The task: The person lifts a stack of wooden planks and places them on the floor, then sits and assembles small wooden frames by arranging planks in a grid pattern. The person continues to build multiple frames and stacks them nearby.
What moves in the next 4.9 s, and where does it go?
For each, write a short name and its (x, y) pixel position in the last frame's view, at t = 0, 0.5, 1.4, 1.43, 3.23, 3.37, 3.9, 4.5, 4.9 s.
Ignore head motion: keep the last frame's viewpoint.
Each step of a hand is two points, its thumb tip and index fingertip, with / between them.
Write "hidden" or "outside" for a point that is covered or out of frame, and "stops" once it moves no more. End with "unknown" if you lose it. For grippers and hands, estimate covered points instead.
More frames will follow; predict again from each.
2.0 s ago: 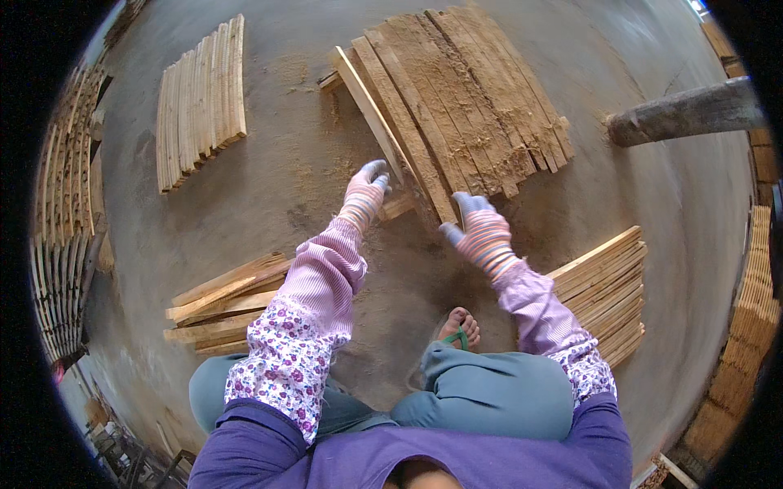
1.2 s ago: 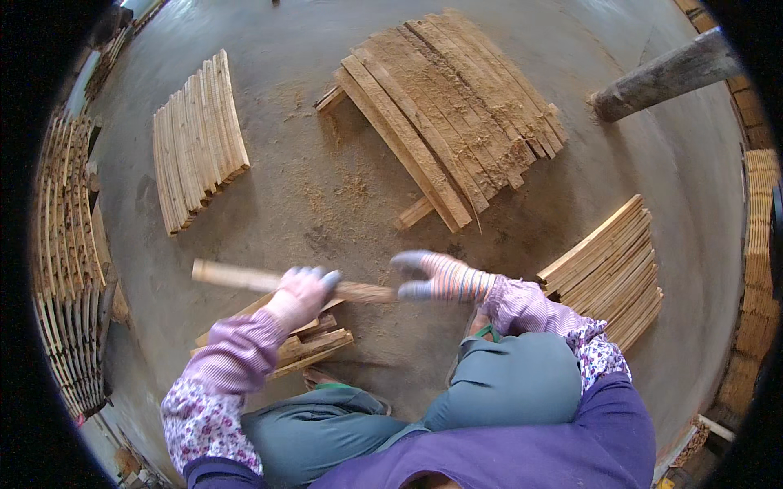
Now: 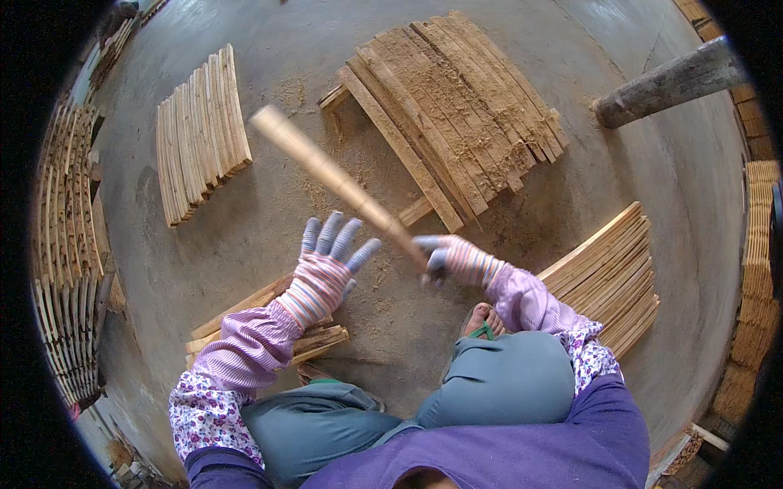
wooden plank with dark edge: (343, 186) (259, 330) stops
flat pinkish wooden plank: (401, 147) (395, 132) (392, 159) stops
splintered wooden plank: hidden (409, 124) (411, 121) (410, 119) (426, 121) (430, 124) (442, 155) (589, 225) (612, 223)
left hand: (349, 283)/(372, 245) (280, 325)/(273, 305) (284, 287)/(271, 278) (283, 285)/(271, 273) (412, 238)/(409, 217) (420, 240)/(417, 218) (456, 246)/(448, 223) (443, 263)/(440, 244) (455, 272)/(454, 253)
right hand: (426, 267)/(406, 252) (447, 227)/(448, 191) (456, 209)/(456, 183) (452, 212)/(453, 185) (477, 208)/(469, 188) (475, 211)/(464, 190) (454, 236)/(466, 198) (571, 231)/(587, 220) (470, 217)/(479, 179)

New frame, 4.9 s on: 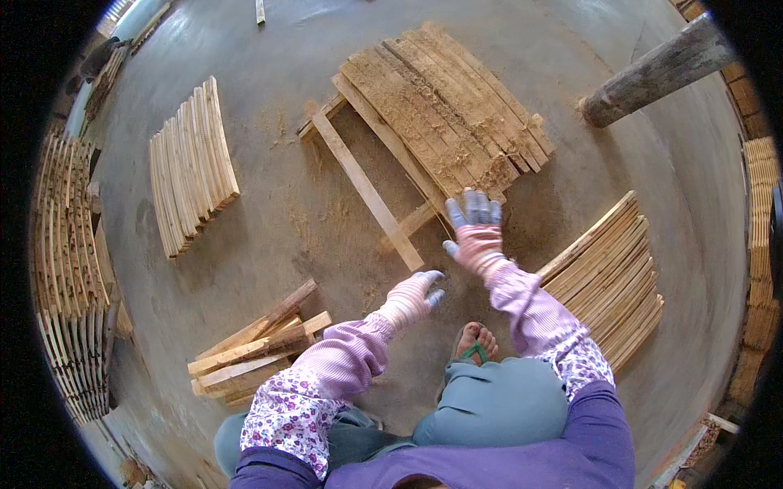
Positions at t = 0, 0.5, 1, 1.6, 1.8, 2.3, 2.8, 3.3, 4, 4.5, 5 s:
tan wooden plank: (394, 143) (343, 185) (244, 344) (246, 340) (246, 341) hidden hidden hidden hidden hidden hidden
thin sawdust-covered plank: hidden (457, 105) (457, 105) (460, 105) (451, 106) (426, 127) (422, 140) (409, 178) (408, 200) outside outside
left hand: (444, 293)/(443, 274) (398, 268)/(415, 239) (277, 347)/(270, 324) (289, 343)/(279, 308) (290, 342)/(280, 307) (308, 329)/(300, 295) (333, 321)/(329, 295) (312, 310)/(307, 285) (306, 311)/(293, 283) (315, 315)/(298, 281) (315, 314)/(298, 280)
right hand: (458, 236)/(465, 197) (423, 286)/(406, 266) (499, 183)/(531, 171) (501, 185)/(513, 175) (494, 188)/(502, 177) (469, 213)/(453, 204) (454, 229)/(446, 226) (440, 291)/(430, 265) (427, 314)/(418, 291) (312, 139)/(311, 103) (517, 178)/(530, 165)

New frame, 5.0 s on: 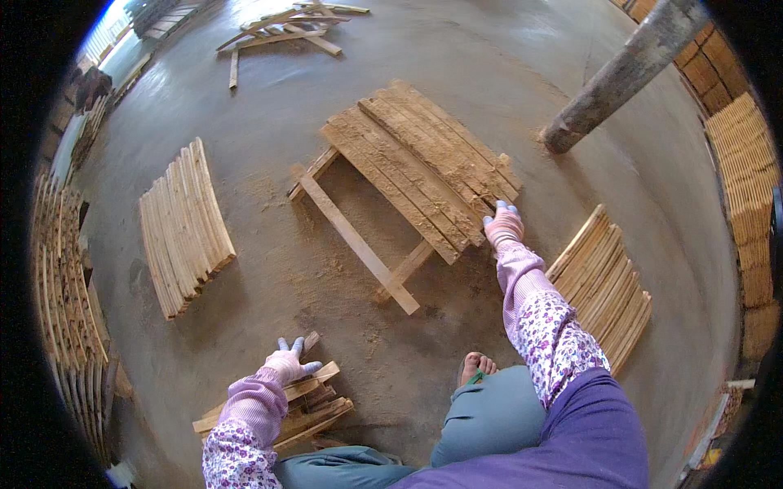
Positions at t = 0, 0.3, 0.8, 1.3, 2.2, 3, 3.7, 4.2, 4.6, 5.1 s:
light brown wooden plank: (431, 149) (419, 153) (421, 154) (411, 167) (247, 354) (248, 365) (243, 360) stops
wooden plank with rounded edge: (389, 193) (389, 193) (389, 193) (389, 193) (377, 190) (376, 211) (296, 317) (264, 376) (265, 368) (257, 373)
dusty wooden plank: hidden hidden hidden hidden hidden (397, 186) (397, 186) (385, 180) (384, 194) (344, 244)
right hand: (486, 216)/(495, 202) (480, 220)/(488, 208) (479, 219)/(485, 202) (460, 227)/(459, 223) (443, 254)/(442, 225) (430, 277)/(414, 261) (392, 378)/(377, 365) (453, 240)/(451, 215) (438, 236)/(430, 231) (412, 299)/(410, 272)

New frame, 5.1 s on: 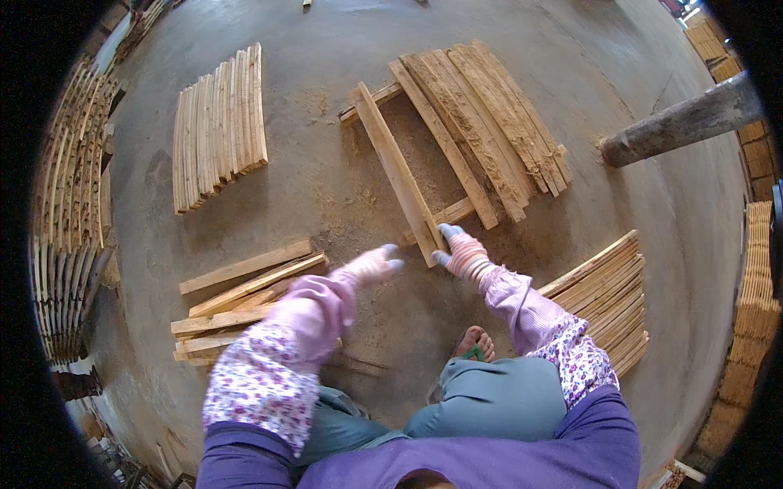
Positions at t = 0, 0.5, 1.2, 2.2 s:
dusty wooden plank: (400, 174) (400, 159) (406, 157) (412, 161)
smooth brown wooden plank: (447, 142) (447, 142) (456, 144) (604, 214)
left hand: (407, 261)/(399, 245) (425, 238)/(404, 219) (443, 239)/(421, 199) (433, 235)/(417, 194)
right hand: (444, 253)/(451, 226) (456, 232)/(458, 200) (470, 229)/(462, 210) (510, 279)/(534, 260)

